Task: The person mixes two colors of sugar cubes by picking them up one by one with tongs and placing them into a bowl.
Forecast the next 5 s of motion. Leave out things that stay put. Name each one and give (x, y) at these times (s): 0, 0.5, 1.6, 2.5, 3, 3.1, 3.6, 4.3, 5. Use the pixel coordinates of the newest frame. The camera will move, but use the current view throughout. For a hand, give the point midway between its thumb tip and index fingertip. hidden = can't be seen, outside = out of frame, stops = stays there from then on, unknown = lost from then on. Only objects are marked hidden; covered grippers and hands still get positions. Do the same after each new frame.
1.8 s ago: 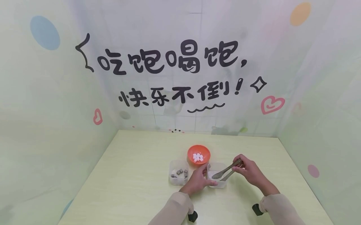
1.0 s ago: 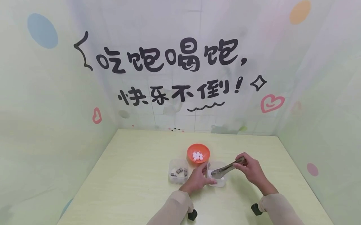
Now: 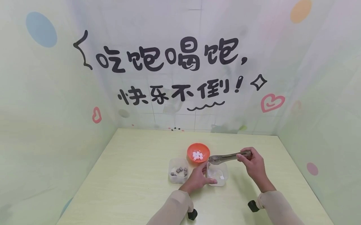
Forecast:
metal tongs: (227, 157) (226, 151) (220, 146) (225, 154) (228, 160) (229, 161) (228, 168) stops
white sugar cube: (222, 178) (222, 178) (222, 178) (222, 178) (222, 178) (222, 178) hidden hidden (214, 173)
right hand: (234, 153) (232, 149) (225, 144) (230, 150) (234, 156) (234, 157) (229, 163) (226, 163) (230, 161)

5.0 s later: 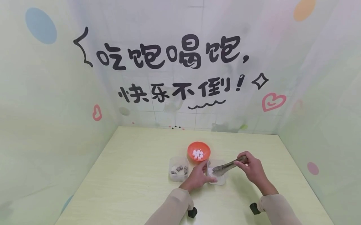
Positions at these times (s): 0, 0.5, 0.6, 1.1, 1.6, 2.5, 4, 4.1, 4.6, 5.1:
metal tongs: (228, 166) (229, 161) (229, 160) (227, 154) (224, 149) (220, 147) (221, 158) (220, 158) (218, 159) (211, 162)
white sugar cube: (214, 171) (214, 165) (213, 164) hidden hidden hidden hidden hidden hidden hidden
left hand: (208, 169) (208, 169) (208, 169) (208, 168) (208, 169) (208, 169) (206, 171) (206, 172) (202, 178) (195, 186)
right hand: (231, 160) (234, 157) (234, 156) (233, 151) (228, 148) (223, 146) (225, 159) (224, 160) (221, 160) (216, 162)

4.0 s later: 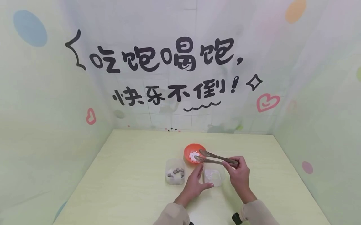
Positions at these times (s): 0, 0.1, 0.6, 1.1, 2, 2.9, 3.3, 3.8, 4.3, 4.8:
metal tongs: (217, 159) (216, 160) (214, 161) (207, 164) (198, 166) (190, 168) (187, 169) (185, 170) stops
left hand: (203, 173) (202, 174) (198, 180) (192, 189) (173, 182) (163, 168) (167, 169) stops
right hand: (221, 160) (220, 161) (217, 162) (212, 164) (203, 165) (194, 165) (189, 166) (185, 166) (184, 167) (183, 170)

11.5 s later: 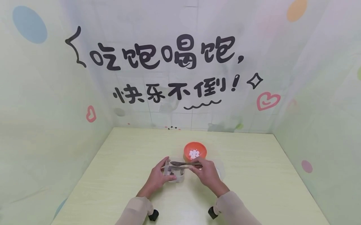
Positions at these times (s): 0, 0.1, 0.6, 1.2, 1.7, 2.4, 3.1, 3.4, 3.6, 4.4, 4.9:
metal tongs: (186, 165) (186, 164) (190, 161) (196, 157) (202, 155) (202, 155) (192, 161) (188, 165) (187, 165) (183, 167) (183, 166)
brown sugar cube: (173, 164) (173, 164) (175, 159) (182, 152) (188, 151) hidden hidden hidden hidden hidden hidden
right hand: (185, 166) (186, 166) (190, 163) (196, 158) (202, 158) (202, 158) (192, 164) (189, 166) (187, 167) (182, 167) (182, 166)

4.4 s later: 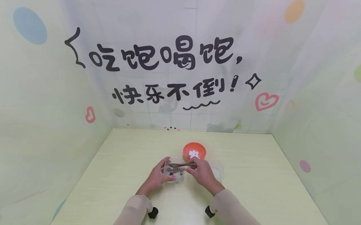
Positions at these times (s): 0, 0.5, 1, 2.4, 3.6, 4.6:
metal tongs: (183, 167) (182, 166) (182, 167) (189, 162) (207, 152) (196, 157)
brown sugar cube: hidden hidden (171, 167) (173, 163) (193, 150) hidden
right hand: (182, 167) (181, 166) (180, 167) (189, 164) (208, 153) (196, 159)

